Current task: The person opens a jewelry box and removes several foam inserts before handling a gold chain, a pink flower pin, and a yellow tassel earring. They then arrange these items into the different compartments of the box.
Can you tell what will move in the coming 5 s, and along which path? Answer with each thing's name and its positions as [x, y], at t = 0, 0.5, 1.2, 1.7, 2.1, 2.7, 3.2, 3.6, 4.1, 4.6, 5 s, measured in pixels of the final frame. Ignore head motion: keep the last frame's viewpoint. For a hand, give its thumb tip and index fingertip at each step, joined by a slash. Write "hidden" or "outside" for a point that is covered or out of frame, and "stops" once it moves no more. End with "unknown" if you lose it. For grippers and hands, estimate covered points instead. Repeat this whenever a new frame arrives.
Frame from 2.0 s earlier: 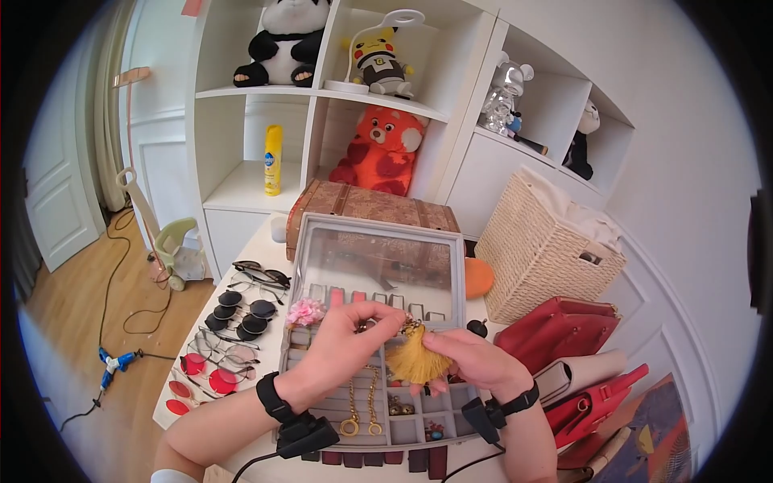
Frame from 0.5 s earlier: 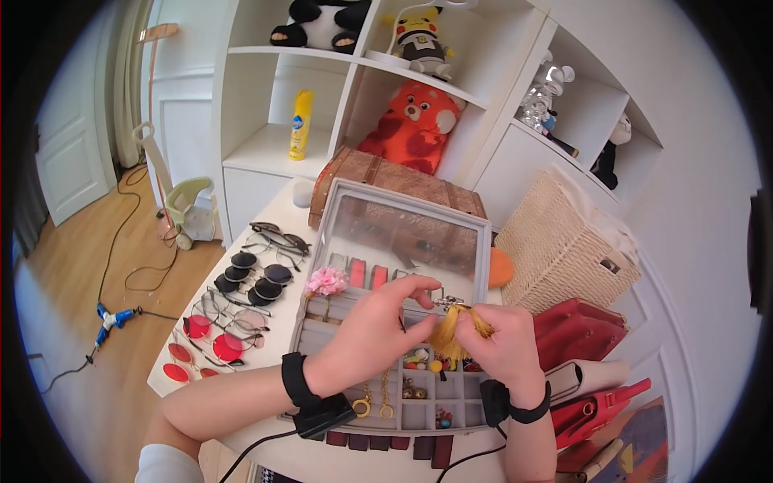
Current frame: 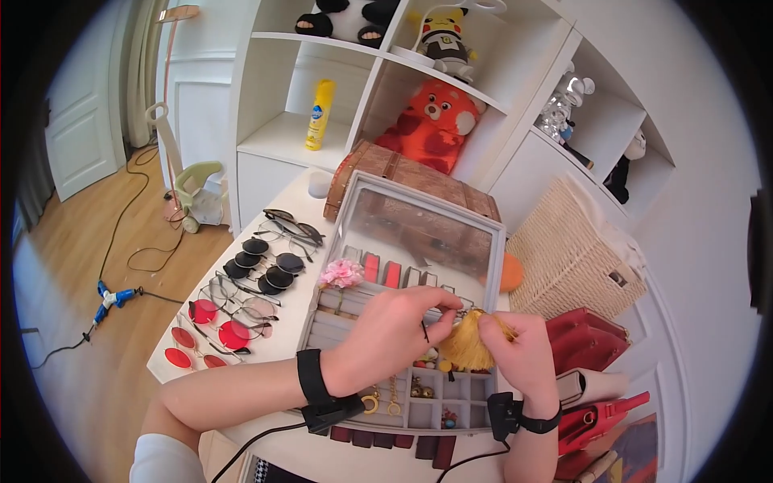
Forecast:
yellow tassel earring: [467, 339] [483, 336] [475, 328] [482, 310] [488, 306] [479, 310] [481, 309] [481, 309] [471, 324] [470, 321] [475, 315]
thin black hairpin: [425, 331] [423, 314] [412, 309] hidden hidden hidden hidden hidden hidden hidden hidden
right hand: [479, 318]/[483, 336] [497, 309]/[480, 325] [490, 302]/[471, 319] [476, 314]/[487, 301] [487, 307]/[486, 283] [470, 315]/[472, 291] [472, 312]/[476, 291] [472, 307]/[472, 295] [467, 307]/[452, 305] [461, 318]/[466, 303] [464, 313]/[479, 295]

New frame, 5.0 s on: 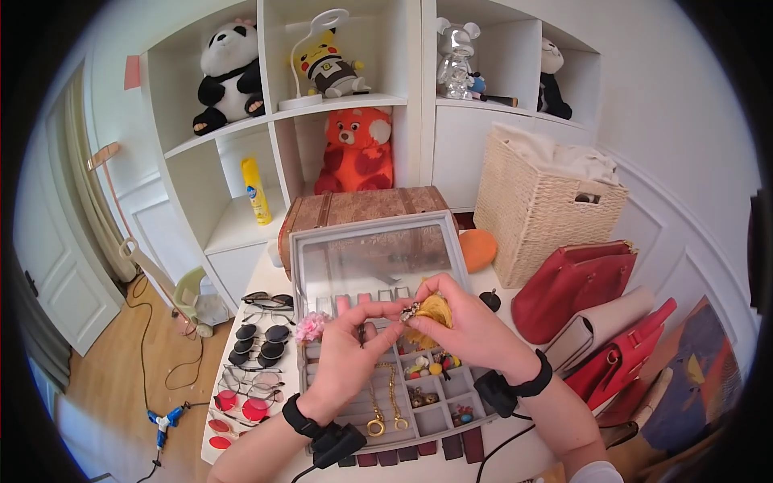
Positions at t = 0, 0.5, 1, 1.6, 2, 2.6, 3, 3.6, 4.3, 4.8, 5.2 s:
yellow tassel earring: [428, 316] [393, 323] [414, 370] [411, 366] [418, 373] [410, 383] [354, 366] [307, 340] [329, 380] [348, 402] [342, 423]
thin black hairpin: hidden hidden hidden hidden [356, 405] [356, 405] [356, 405] [356, 405] [403, 300] [433, 291] [430, 287]
left hand: [399, 330]/[398, 309] [374, 302]/[378, 290] [389, 348]/[398, 323] [380, 356]/[379, 333] [350, 337]/[358, 323] [384, 380]/[381, 344] [347, 363]/[342, 338] [310, 329]/[305, 323] [335, 365]/[328, 355] [347, 401]/[339, 391] [343, 410]/[341, 400]
right hand: [413, 321]/[424, 297] [416, 318]/[406, 306] [415, 358]/[402, 342] [403, 352]/[400, 330] [407, 360]/[402, 344] [398, 369]/[399, 350] [390, 351]/[393, 353] [354, 410]/[371, 396] [403, 325]/[408, 323] [425, 318]/[432, 314] [428, 318]/[435, 314]

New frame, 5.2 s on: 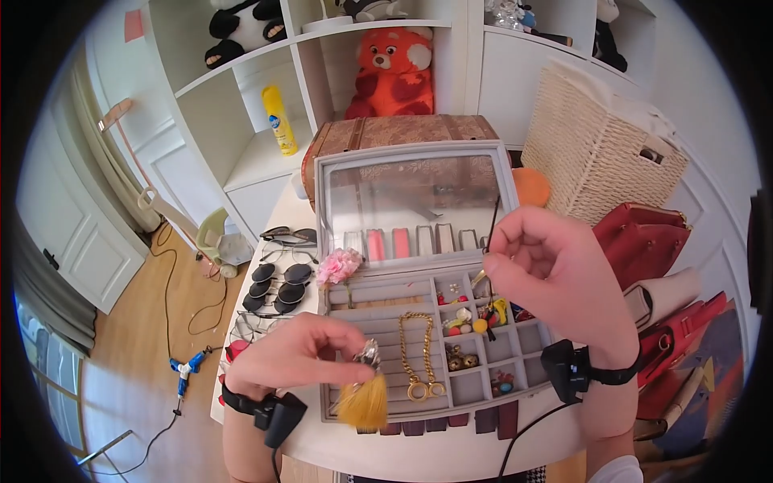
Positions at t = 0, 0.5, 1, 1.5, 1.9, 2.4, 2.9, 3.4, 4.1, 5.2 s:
yellow tassel earring: [365, 390] [372, 368] [342, 365] [356, 369] [369, 359] [373, 338] [370, 351] [366, 357] [360, 363] [390, 369]
gold chain with ring ends: [419, 354] [419, 354] [419, 354] [419, 354] [419, 354] [419, 354] [419, 354] [419, 354] [419, 354] outside
thin black hairpin: [493, 226] [486, 230] [454, 258] [403, 269] [419, 262] [481, 320] [539, 375] hidden hidden hidden
left hand: [367, 375]/[366, 361] [382, 353]/[370, 341] [337, 356]/[342, 336] [355, 366]/[359, 349] [366, 344]/[365, 336] [356, 334]/[354, 325] [360, 333]/[357, 326] [358, 335]/[358, 330] [357, 345]/[358, 341] [394, 348]/[384, 339]
right hand: [488, 267]/[497, 262] [486, 271]/[494, 265] [470, 297]/[476, 288] [438, 282]/[447, 277] [442, 267]/[445, 258] [512, 304]/[496, 291] [549, 372]/[544, 365] [490, 344]/[496, 342] [421, 330]/[437, 325] outside

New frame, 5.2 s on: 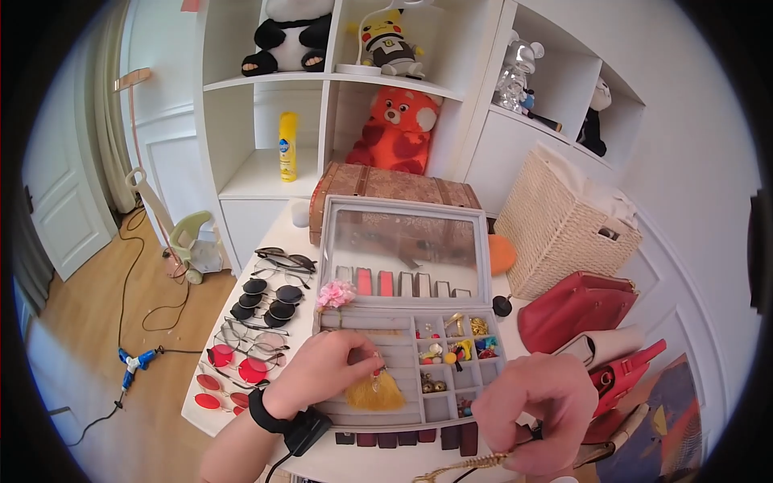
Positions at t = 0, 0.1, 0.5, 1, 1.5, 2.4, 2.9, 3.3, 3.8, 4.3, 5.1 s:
gold chain with ring ends: [465, 465] [457, 460] [435, 388] [461, 302] [441, 257] [502, 271] [465, 290] [471, 315] [462, 297] [452, 267] [428, 279]
left hand: [383, 367]/[372, 360] [381, 362]/[371, 352] [396, 345]/[402, 330] [435, 304]/[427, 302] [419, 224]/[426, 238] [468, 318]/[468, 319] [445, 278]/[446, 269] [457, 332]/[461, 332] [459, 312]/[453, 320] [429, 253]/[437, 253] [425, 257]/[433, 270]
right hand: [507, 466]/[503, 445] [492, 457]/[490, 432] [437, 367]/[439, 358] [461, 285]/[466, 282] [446, 303]/[442, 301] [526, 242]/[521, 239] [487, 302]/[488, 299] [478, 301]/[482, 290] [483, 289]/[485, 283] [471, 309]/[471, 293] [435, 318]/[439, 313]

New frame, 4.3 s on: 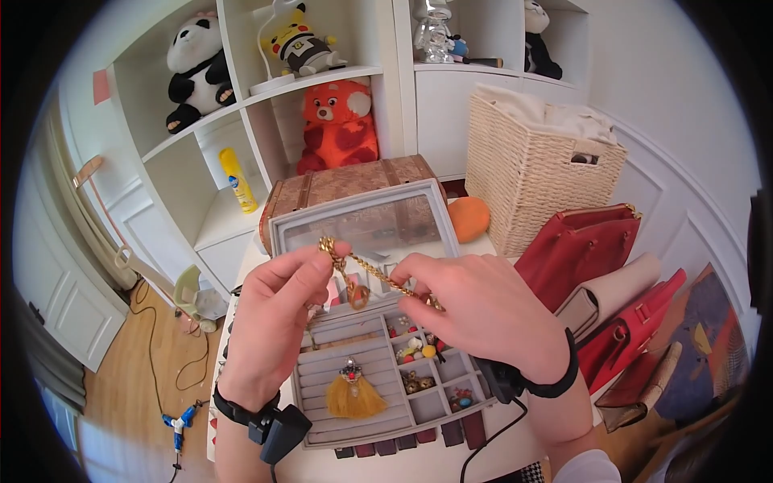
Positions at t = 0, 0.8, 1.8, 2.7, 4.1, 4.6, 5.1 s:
gold chain with ring ends: [362, 268] [347, 287] [356, 305] [350, 320] [348, 371] [348, 365] [349, 360]
left hand: [325, 263]/[344, 257] [322, 269]/[343, 277] [350, 299]/[359, 298] [348, 315]/[352, 319] [341, 356]/[334, 348] [344, 344]/[331, 337] [353, 382]/[328, 377]
right hand: [409, 305]/[408, 286] [379, 321]/[387, 313] [373, 297]/[365, 279] [375, 320]/[376, 310] [358, 360]/[357, 351] [358, 350]/[358, 342] [368, 354]/[373, 345]

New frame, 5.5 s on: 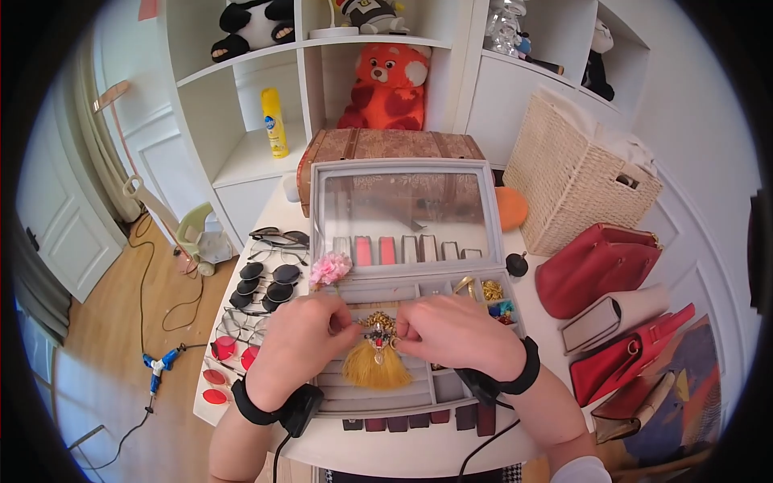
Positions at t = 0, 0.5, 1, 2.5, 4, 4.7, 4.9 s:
left hand: [360, 334]/[342, 329] [352, 334]/[343, 329] [355, 338]/[350, 333] [366, 329]/[363, 317] [365, 311]/[376, 292] [370, 315]/[367, 302] [373, 316]/[367, 294]
right hand: [405, 345]/[413, 334] [422, 350]/[425, 335] [392, 326]/[399, 317] [388, 324]/[391, 312] [380, 297]/[377, 291] stops

